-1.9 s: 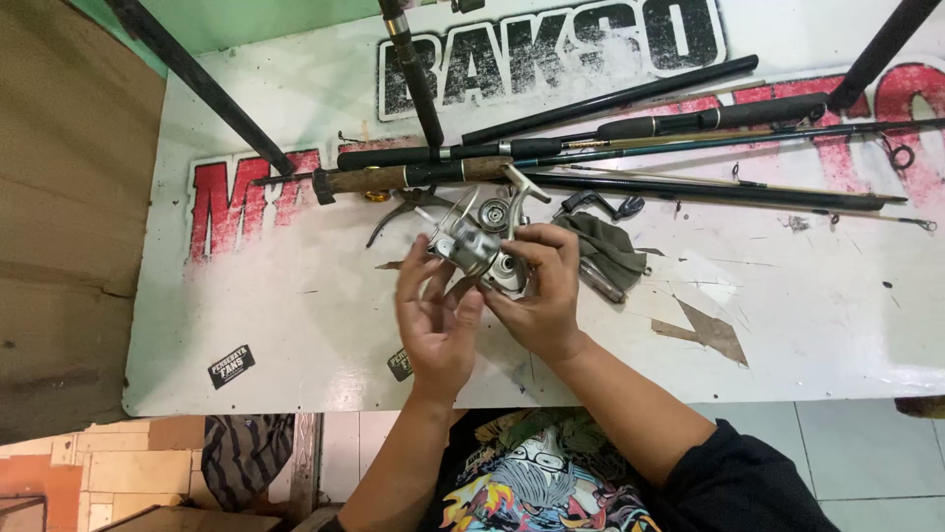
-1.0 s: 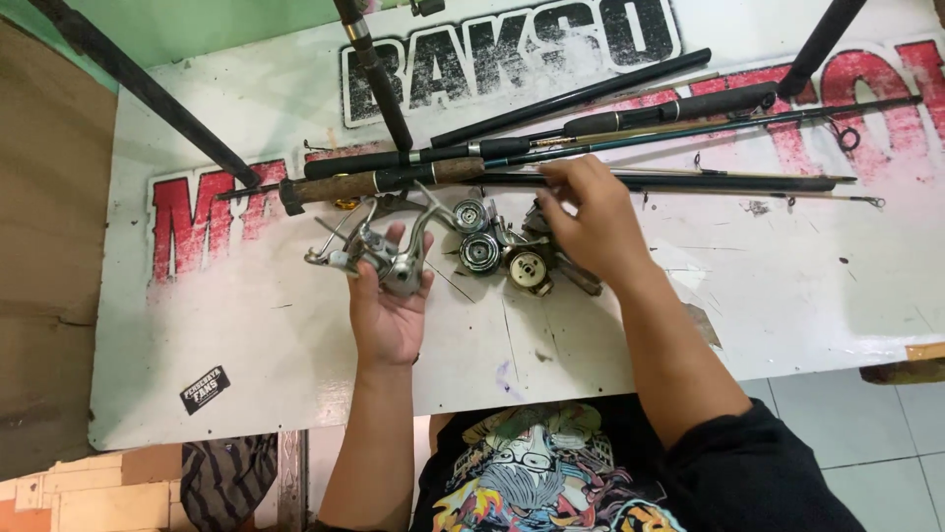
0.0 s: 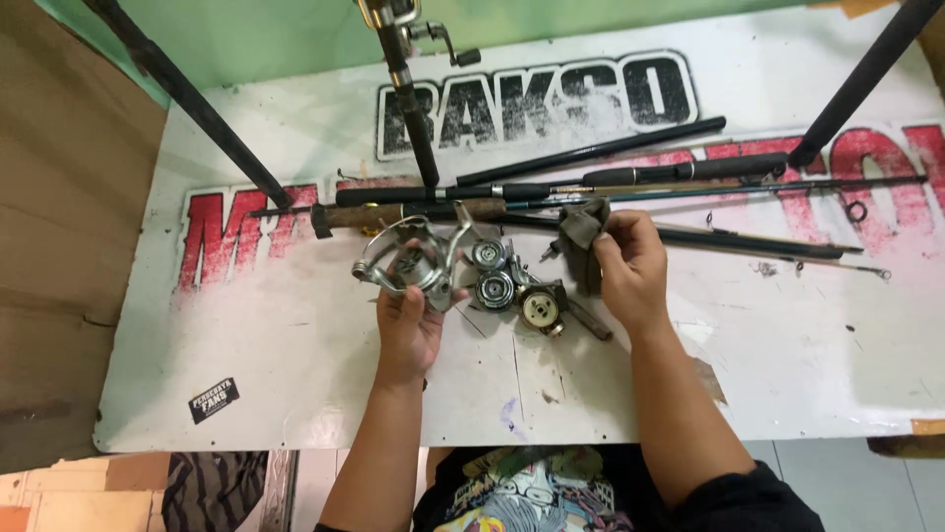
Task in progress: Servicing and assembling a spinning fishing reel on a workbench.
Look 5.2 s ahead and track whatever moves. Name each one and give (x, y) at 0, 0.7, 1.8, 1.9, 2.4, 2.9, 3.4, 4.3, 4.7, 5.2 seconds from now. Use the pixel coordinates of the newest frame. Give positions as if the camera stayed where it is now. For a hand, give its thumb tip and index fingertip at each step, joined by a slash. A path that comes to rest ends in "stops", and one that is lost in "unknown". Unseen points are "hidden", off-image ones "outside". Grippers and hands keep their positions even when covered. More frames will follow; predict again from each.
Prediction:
silver spinning reel body: (419, 266) (477, 248) (483, 259) (472, 259) (484, 259) (481, 264) (480, 273) (475, 269) (474, 271) (475, 277)
olive-gray cleaning rag: (582, 241) (389, 373) (354, 475) (348, 472) (359, 489) (389, 458) (406, 482) (411, 471) (416, 484) (460, 494)
left hand: (412, 286)/(409, 241) (446, 273)/(482, 220) (444, 270)/(491, 239) (438, 267)/(482, 238) (448, 274)/(490, 242) (441, 278)/(487, 247) (435, 283)/(486, 252) (436, 282)/(485, 246) (425, 281)/(469, 245) (425, 290)/(469, 252)
right hand: (599, 239)/(596, 231) (500, 279)/(500, 261) (505, 287)/(501, 267) (486, 299)/(481, 289) (506, 298)/(500, 276) (511, 295)/(508, 283) (499, 314)/(491, 300) (508, 295)/(504, 284) (499, 311)/(495, 305) (509, 311)/(508, 289)

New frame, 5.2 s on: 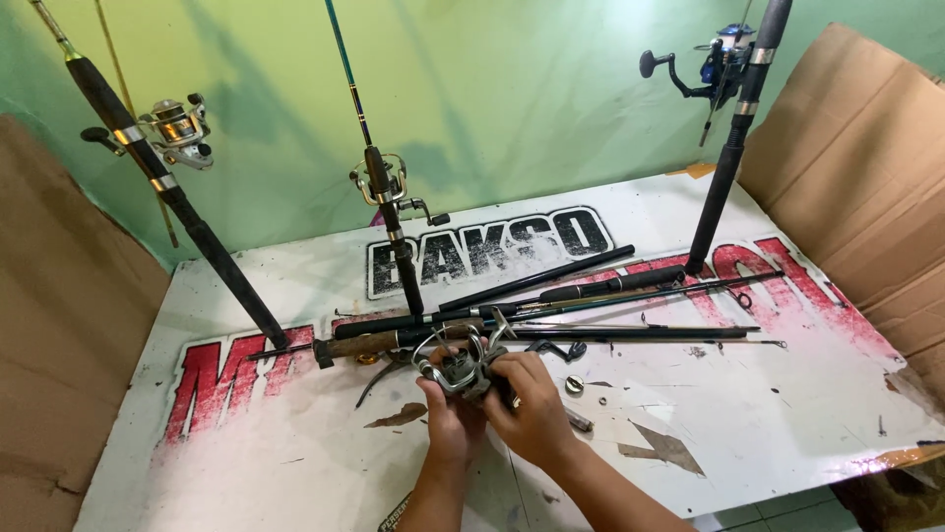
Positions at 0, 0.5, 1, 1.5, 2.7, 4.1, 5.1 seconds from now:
olive-gray cleaning rag: (495, 389) (485, 387) (472, 382) (476, 373) (482, 369) (504, 354) (479, 407)
left hand: (419, 385)/(453, 350) (425, 382)/(456, 351) (433, 379)/(457, 350) (438, 379)/(463, 347) (435, 373)/(468, 344) (440, 374)/(465, 352) (430, 391)/(469, 348)
right hand: (491, 394)/(488, 372) (493, 387)/(491, 373) (479, 396)/(476, 380) (483, 379)/(482, 365) (491, 377)/(488, 359) (515, 365)/(509, 354) (473, 410)/(467, 400)

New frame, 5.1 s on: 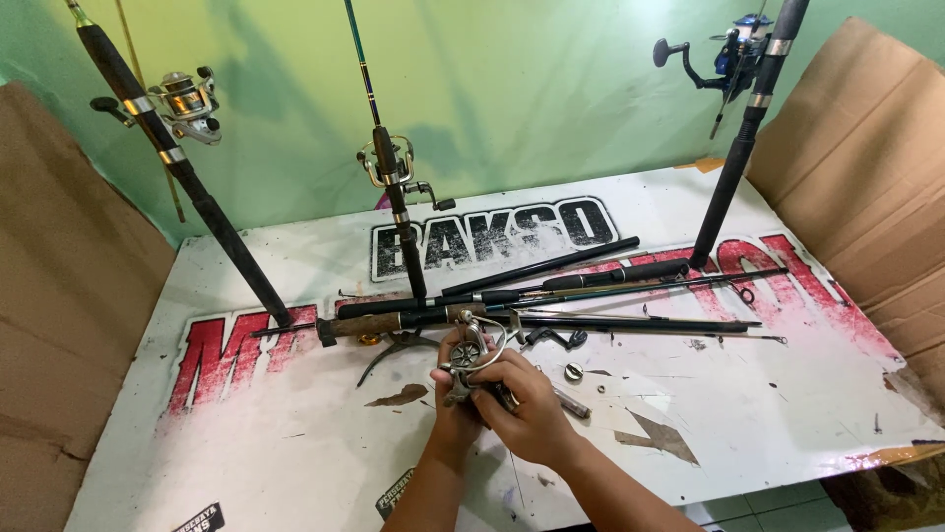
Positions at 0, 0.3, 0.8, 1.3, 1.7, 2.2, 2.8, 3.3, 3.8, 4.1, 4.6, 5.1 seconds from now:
olive-gray cleaning rag: (483, 393) (503, 374) (506, 373) (502, 382) (509, 372) (493, 386) (484, 393) (477, 386) (489, 383) (487, 387) (496, 393) (476, 392)
right hand: (476, 397)/(471, 386) (490, 374)/(489, 358) (491, 375)/(490, 354) (488, 378)/(484, 365) (499, 372)/(494, 351) (483, 382)/(482, 376) (485, 387)/(482, 378) (478, 388)/(472, 375) (487, 373)/(484, 362) (483, 376)/(479, 365) (489, 367)/(488, 353) (474, 390)/(472, 377)

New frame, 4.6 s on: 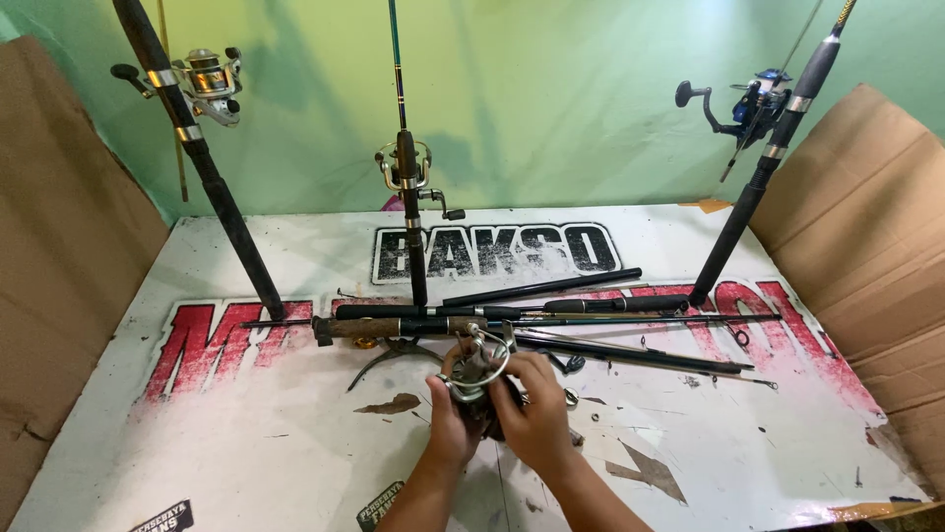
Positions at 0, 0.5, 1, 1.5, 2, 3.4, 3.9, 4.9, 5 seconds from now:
silver spinning reel body: (475, 369) (471, 367) (474, 363) (472, 366) (470, 364) (456, 387) (454, 390) (452, 378) (456, 376)
olive-gray cleaning rag: (496, 408) (477, 404) (480, 399) (479, 414) (476, 407) (485, 405) (499, 390) (482, 421) (486, 415)
left hand: (428, 379)/(475, 342) (420, 379)/(471, 344) (429, 375)/(478, 346) (424, 380)/(473, 345) (418, 375)/(470, 343) (384, 383)/(451, 344) (384, 385)/(454, 346) (385, 372)/(451, 336) (391, 373)/(451, 333)
right hand: (491, 381)/(493, 366) (475, 402)/(475, 389) (474, 386)/(475, 376) (481, 388)/(483, 375) (474, 394)/(473, 386) (485, 400)/(483, 390) (488, 383)/(489, 373) (472, 426)/(475, 407) (475, 419)/(477, 404)

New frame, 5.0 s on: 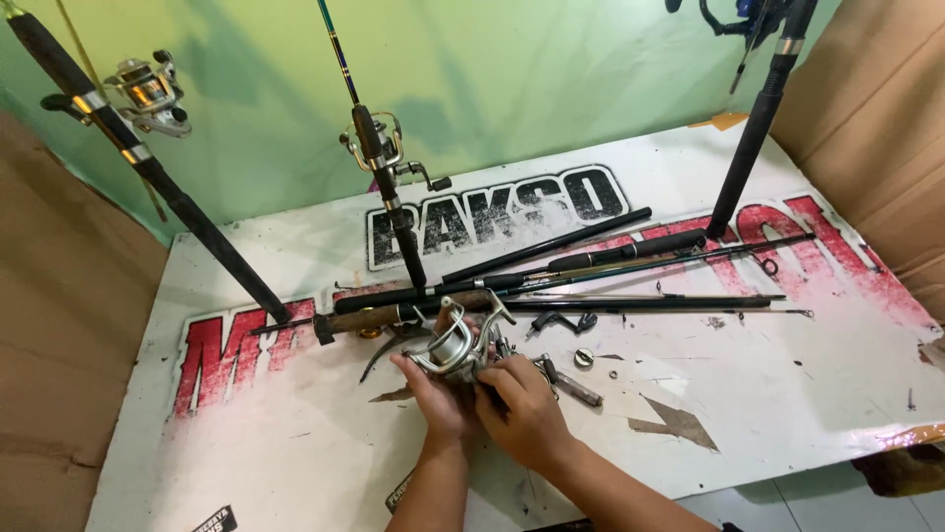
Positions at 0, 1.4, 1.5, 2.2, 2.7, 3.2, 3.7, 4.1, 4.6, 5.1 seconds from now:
silver spinning reel body: (458, 353) (459, 349) (460, 350) (461, 357) (467, 362) (458, 357) (468, 354) (485, 345) (481, 340) (477, 338)
olive-gray cleaning rag: (489, 390) (489, 382) (492, 383) (495, 381) (507, 366) (496, 383) (506, 389) (516, 384) (510, 371) (511, 370)
left hand: (392, 360)/(447, 310) (398, 362)/(452, 316) (399, 362)/(450, 308) (397, 360)/(455, 314) (402, 358)/(466, 312) (392, 357)/(455, 311) (408, 356)/(469, 323) (473, 356)/(489, 324) (473, 350)/(490, 328) (470, 352)/(475, 319)
right hand: (479, 395)/(478, 380) (486, 390)/(483, 379) (488, 392)/(483, 376) (493, 386)/(486, 368) (497, 372)/(490, 352) (486, 385)/(483, 373) (502, 368)/(498, 351) (514, 360)/(511, 343) (504, 360)/(503, 349) (504, 364)/(503, 349)

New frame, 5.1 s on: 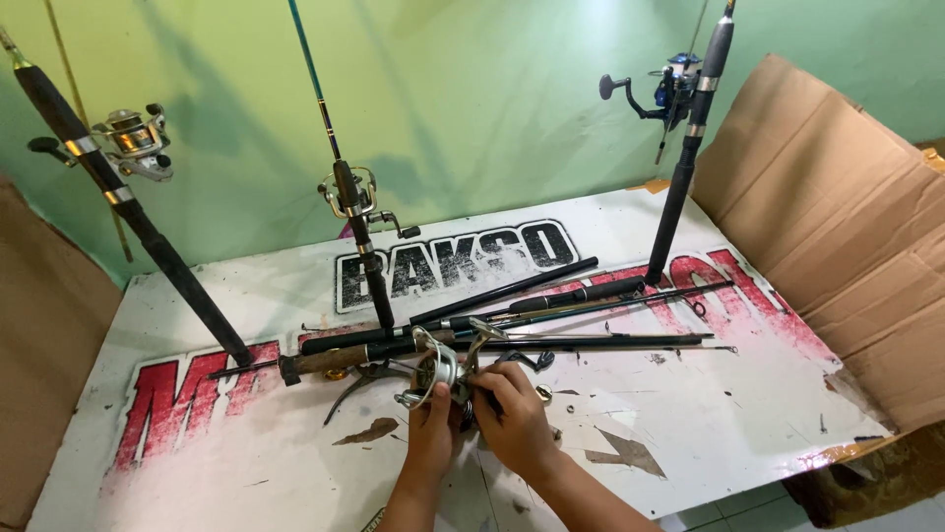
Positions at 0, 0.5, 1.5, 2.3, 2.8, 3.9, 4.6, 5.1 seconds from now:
olive-gray cleaning rag: (481, 400) (477, 393) (485, 393) (500, 360) (500, 369) (483, 395) (486, 395) (488, 402)
left hand: (441, 387)/(445, 356) (449, 392)/(448, 362) (455, 392)/(456, 364) (468, 393)/(456, 355) (472, 392)/(461, 355) (458, 389)/(450, 355) (457, 391)/(449, 359) (450, 390)/(447, 357)
right hand: (475, 395)/(473, 380) (475, 386)/(472, 373) (480, 384)/(479, 373) (502, 358)/(503, 344) (491, 387)/(491, 372) (483, 397)/(481, 385) (482, 393)/(481, 377) (481, 412)/(478, 377)

